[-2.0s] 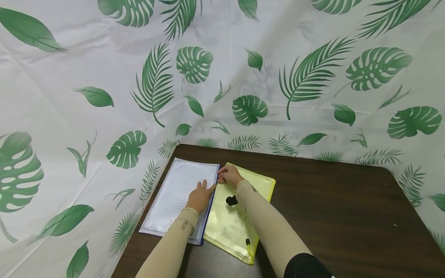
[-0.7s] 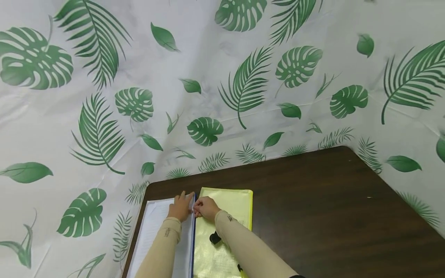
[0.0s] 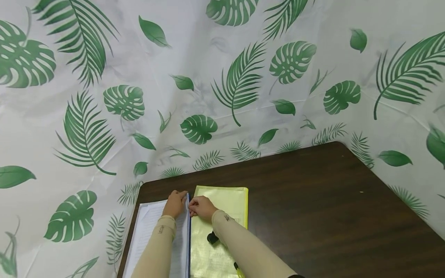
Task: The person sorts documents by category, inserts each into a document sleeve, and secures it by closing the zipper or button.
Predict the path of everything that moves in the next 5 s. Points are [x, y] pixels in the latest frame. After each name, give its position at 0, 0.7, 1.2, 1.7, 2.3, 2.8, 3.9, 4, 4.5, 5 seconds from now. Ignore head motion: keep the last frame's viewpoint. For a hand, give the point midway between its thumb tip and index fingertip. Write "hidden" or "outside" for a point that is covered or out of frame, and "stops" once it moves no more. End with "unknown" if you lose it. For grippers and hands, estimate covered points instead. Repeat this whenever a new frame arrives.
clear document sleeve with blue zipper: [160, 240] [157, 242] [155, 241] [154, 242] [153, 241] [153, 241] [150, 242] stops
right hand: [191, 209] [192, 210] [192, 220] [191, 225] [192, 228] [192, 229] [190, 242] [190, 242] [190, 247] [189, 250]

